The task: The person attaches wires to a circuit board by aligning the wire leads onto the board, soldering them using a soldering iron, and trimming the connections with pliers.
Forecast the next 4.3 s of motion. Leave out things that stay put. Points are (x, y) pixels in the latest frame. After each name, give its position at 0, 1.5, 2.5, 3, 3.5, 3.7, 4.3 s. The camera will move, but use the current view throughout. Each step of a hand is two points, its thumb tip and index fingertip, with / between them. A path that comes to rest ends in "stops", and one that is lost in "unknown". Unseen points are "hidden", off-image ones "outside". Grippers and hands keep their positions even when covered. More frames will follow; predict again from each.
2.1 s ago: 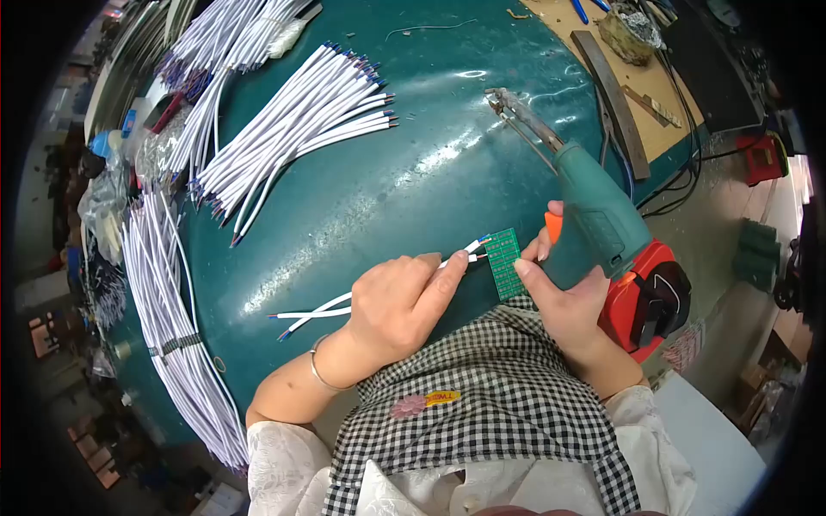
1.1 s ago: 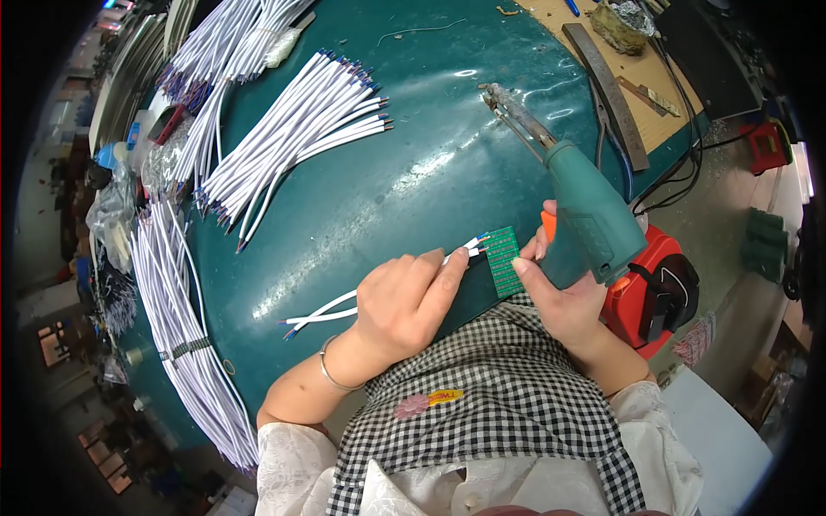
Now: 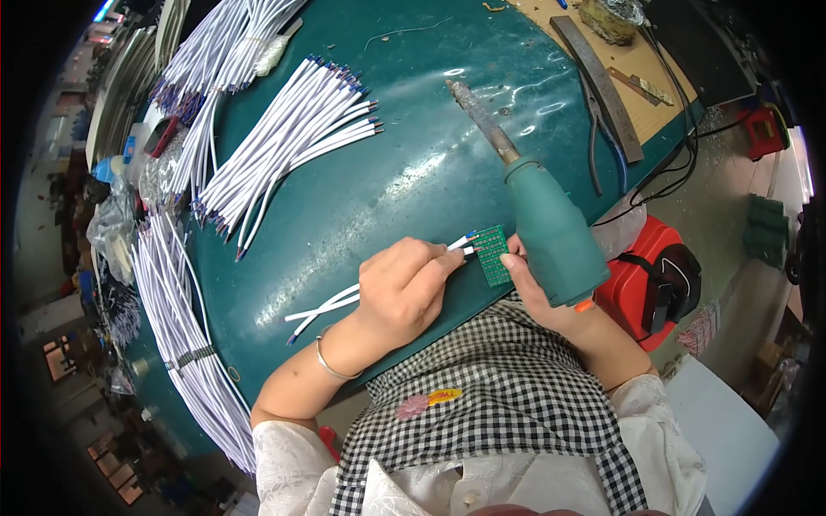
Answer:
green soldering gun: (542, 213) (560, 216) (564, 212) (639, 267) (624, 286) (626, 284) (647, 258)
green circuit board: (494, 255) (498, 239) stops
white wire: (339, 297) (351, 303) (355, 297) (350, 306) (355, 302) stops
white wire: (341, 304) (354, 308) (358, 302) (344, 302) (349, 298) stops
left hand: (450, 257)/(461, 253) (461, 248)/(473, 234) (463, 242)/(477, 228) (461, 252)/(484, 228) (464, 255)/(478, 230) stops
right hand: (507, 258)/(511, 232) (522, 269)/(524, 251) (518, 266)/(517, 249) (606, 329)/(619, 265) (599, 342)/(605, 304) (599, 337)/(606, 307) (615, 330)/(625, 269)

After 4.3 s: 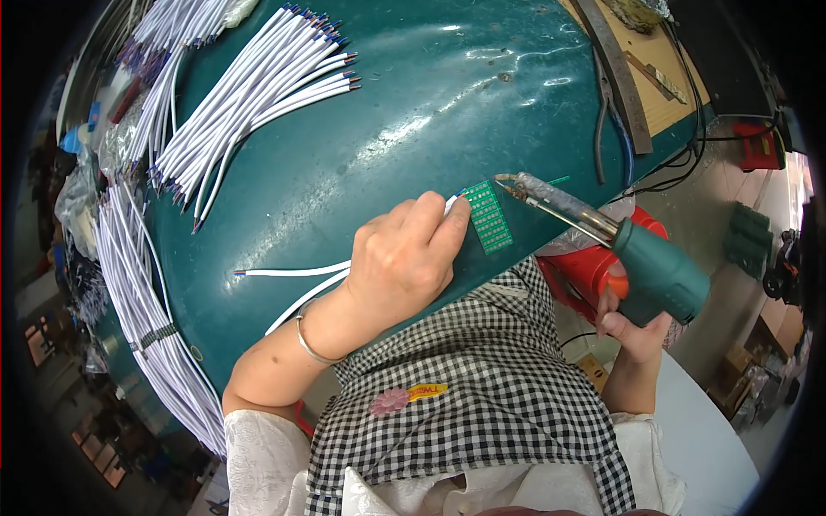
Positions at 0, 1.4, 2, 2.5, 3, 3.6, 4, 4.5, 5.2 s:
green soldering gun: (643, 258) (570, 155) (578, 154) (582, 154) (590, 159) (586, 156) (584, 153) (588, 148) (594, 164)
green circuit board: (488, 217) (493, 244) (492, 233) (497, 231) (495, 241) stops
white wire: (323, 286) (290, 261) (357, 262) (399, 241) (298, 292) (305, 289) (306, 289) (308, 287) (310, 284)
white wire: (316, 272) (294, 269) (363, 269) (403, 248) (284, 296) (290, 292) stops
white wire: hidden hidden hidden (244, 236) (305, 270) (315, 274) (314, 274) (317, 270) (317, 267)
left hand: (441, 235)/(460, 204) (445, 237)/(448, 222) (330, 58)/(324, 60) (399, 168)/(406, 147) (437, 245)/(448, 232) (439, 254)/(457, 243) (441, 253)/(454, 244) (446, 242)/(459, 235) (449, 246)/(461, 231)
right hand: (600, 328)/(617, 265) (502, 228)/(521, 213) (500, 222)/(541, 162) (504, 225)/(541, 164) (503, 228)/(543, 162) (506, 227)/(545, 162) (504, 223)/(549, 162) (504, 225)/(546, 161) (504, 231)/(545, 169)

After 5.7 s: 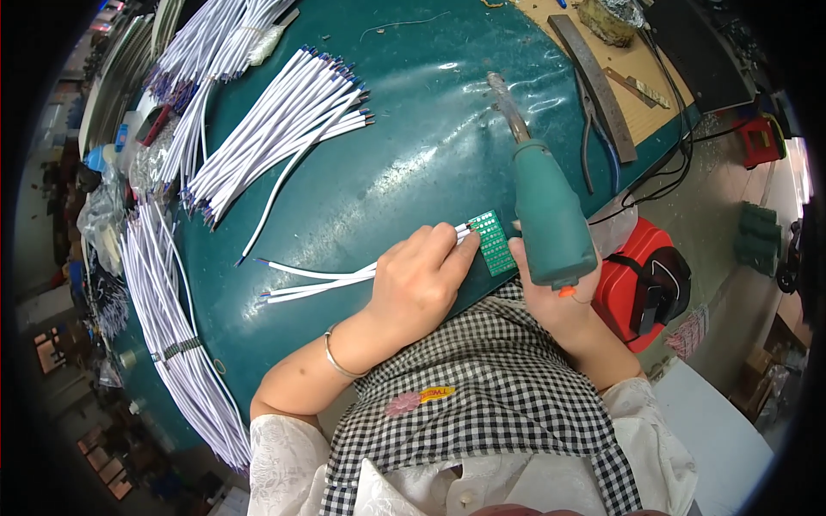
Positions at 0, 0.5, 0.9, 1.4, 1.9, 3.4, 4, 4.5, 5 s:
green soldering gun: (543, 191) (562, 217) (582, 234) (612, 297) (607, 303) (578, 176) (578, 178) (590, 182) (587, 183)
white wire: (346, 283) (347, 284) (349, 282) (349, 282) (349, 282) (429, 239) (441, 234) (449, 234) (454, 235)
white wire: (323, 288) (323, 291) (325, 289) (325, 289) (325, 289) (433, 244) (444, 240) (455, 240) (458, 241)
white wire: (346, 276) (342, 280) (339, 281) (344, 279) (346, 280) (422, 259) (431, 254) (331, 274) (335, 275)
white wire: (287, 172) (287, 172) (287, 172) (287, 172) (287, 172) (287, 172) (305, 263) (340, 282) (345, 282)
left hand: (455, 261)/(474, 236) (452, 265)/(472, 237) (446, 265)/(475, 239) (453, 266)/(476, 240) (461, 268)/(477, 239) (409, 202)/(406, 194) (425, 214)/(441, 195) (457, 265)/(462, 255) (459, 266)/(467, 253)
right hand: (517, 245)/(528, 219) (518, 270)/(525, 240) (532, 291)/(539, 260) (586, 353)/(596, 301) (585, 341)/(588, 322) (512, 241)/(538, 186) (512, 240)/(539, 182) (512, 251)/(541, 190) (513, 252)/(539, 192)

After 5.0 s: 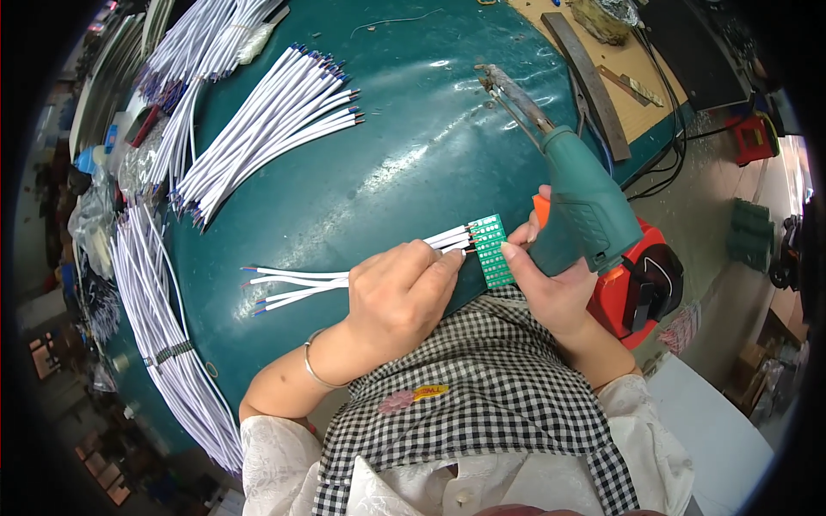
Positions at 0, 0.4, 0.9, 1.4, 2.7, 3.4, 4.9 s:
green soldering gun: (581, 182) (580, 185) (583, 205) (587, 244) (605, 305) (640, 290) (597, 175)
green circuit board: (492, 252) (492, 252) (489, 238) (489, 238) (489, 238) (489, 238) (510, 244)
white wire: (445, 235) (447, 234) (365, 265) (365, 265) (365, 265) (365, 265) (446, 237)
white wire: (449, 241) (451, 240) (353, 276) (353, 276) (353, 276) (353, 276) (452, 242)
white wire: (325, 276) (328, 275) (333, 277) (333, 277) (333, 277) (333, 277) (443, 251)
white wire: (336, 284) (340, 283) (350, 279) (353, 278) (366, 283) (367, 284) (382, 288)
left hand: (451, 266)/(458, 254) (456, 261)/(462, 249) (455, 263)/(465, 238) (452, 257)/(473, 236) (470, 263)/(473, 247) (469, 266)/(471, 249) (416, 234)/(411, 225)
right hand: (505, 251)/(532, 191) (502, 252)/(532, 192) (529, 248)/(540, 235) (540, 306)/(554, 244) (580, 342)/(585, 319) (599, 337)/(612, 291) (523, 243)/(558, 184)

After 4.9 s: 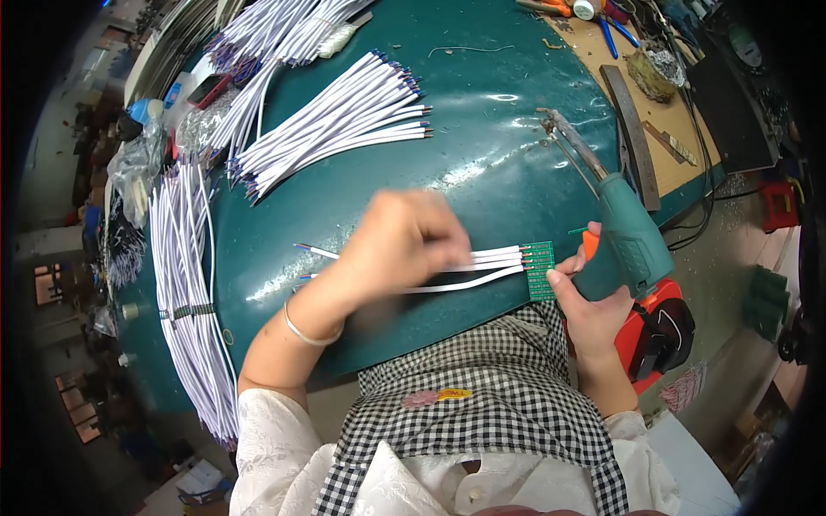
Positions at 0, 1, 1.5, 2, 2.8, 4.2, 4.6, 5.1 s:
green soldering gun: (626, 219) (618, 220) (622, 220) (623, 221) (616, 224) (585, 251) (621, 274) (625, 335)
green circuit board: (539, 271) (537, 280) (538, 280) (539, 279) (535, 280) (526, 250) stops
white wire: (488, 253) (450, 260) (454, 258) (453, 256) (458, 254) (431, 235) stops
white wire: (490, 259) (449, 268) (486, 264) (490, 262) (491, 260) (413, 246) stops
white wire: (480, 267) (394, 269) (391, 268) (391, 265) (391, 262) (389, 237) stops
white wire: (419, 290) (397, 287) (394, 283) (396, 280) (396, 279) (398, 259) stops
white wire: hidden (386, 304) (382, 296) (386, 295) (386, 293) (389, 282) (392, 283) (397, 283)
left hand: (458, 247)/(456, 238) (504, 307)/(511, 293) (500, 296)/(505, 286) (501, 293)/(506, 284) (499, 290)/(504, 280) (487, 269)/(508, 254) (490, 276)/(509, 254) (496, 280)/(508, 256)
right hand: (552, 272)/(591, 222) (548, 275)/(583, 227) (548, 275)/(583, 227) (550, 274)/(586, 228) (545, 279)/(574, 231) (537, 295)/(559, 256) (565, 320)/(587, 277) (591, 375)/(605, 344)

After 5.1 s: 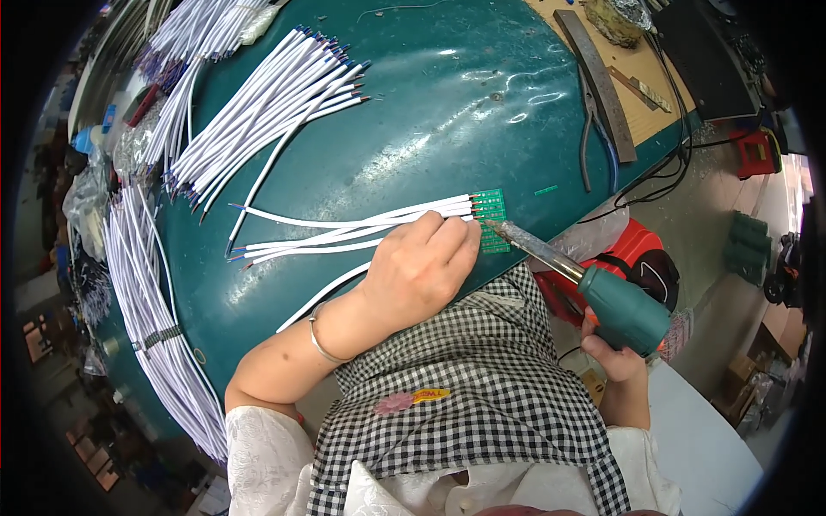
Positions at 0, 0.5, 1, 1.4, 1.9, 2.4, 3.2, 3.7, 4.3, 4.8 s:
green soldering gun: (610, 299) (603, 311) (628, 276) (610, 300) (643, 275) (614, 304) (664, 289) (613, 201) (574, 146) (545, 162)
white wire: (381, 217) (381, 217) (381, 217) (381, 217) (381, 217) (381, 217) (381, 217) (381, 217) (449, 188) (389, 217)
white wire: (368, 231) (368, 231) (368, 231) (368, 231) (368, 231) (368, 231) (368, 231) (368, 231) (457, 192) (386, 223)
white wire: (342, 224) (342, 224) (342, 224) (342, 224) (342, 224) (342, 224) (342, 224) (342, 224) (309, 220) (352, 231)
white wire: (355, 246) (355, 246) (355, 246) (355, 246) (355, 246) (355, 246) (355, 246) (355, 246) (312, 250) (368, 248)
white wire: (351, 273) (353, 272) (353, 273) (353, 273) (353, 273) (354, 274) (357, 273) (351, 275) (466, 217) (362, 265)
left hand: (461, 256)/(470, 228) (458, 256)/(478, 224) (457, 255)/(478, 225) (460, 253)/(478, 224) (458, 253)/(479, 224) (463, 253)/(480, 225) (464, 253)/(479, 224) (458, 250)/(475, 224) (440, 205)/(435, 195) (351, 83)/(344, 83)
right hand: (578, 344)/(590, 311) (576, 335)/(588, 309) (587, 330)/(601, 274) (580, 339)/(593, 304) (602, 336)/(617, 271) (586, 348)/(594, 325) (620, 345)/(632, 278) (556, 248)/(574, 221) (506, 211)/(539, 157) (491, 227)/(512, 185)

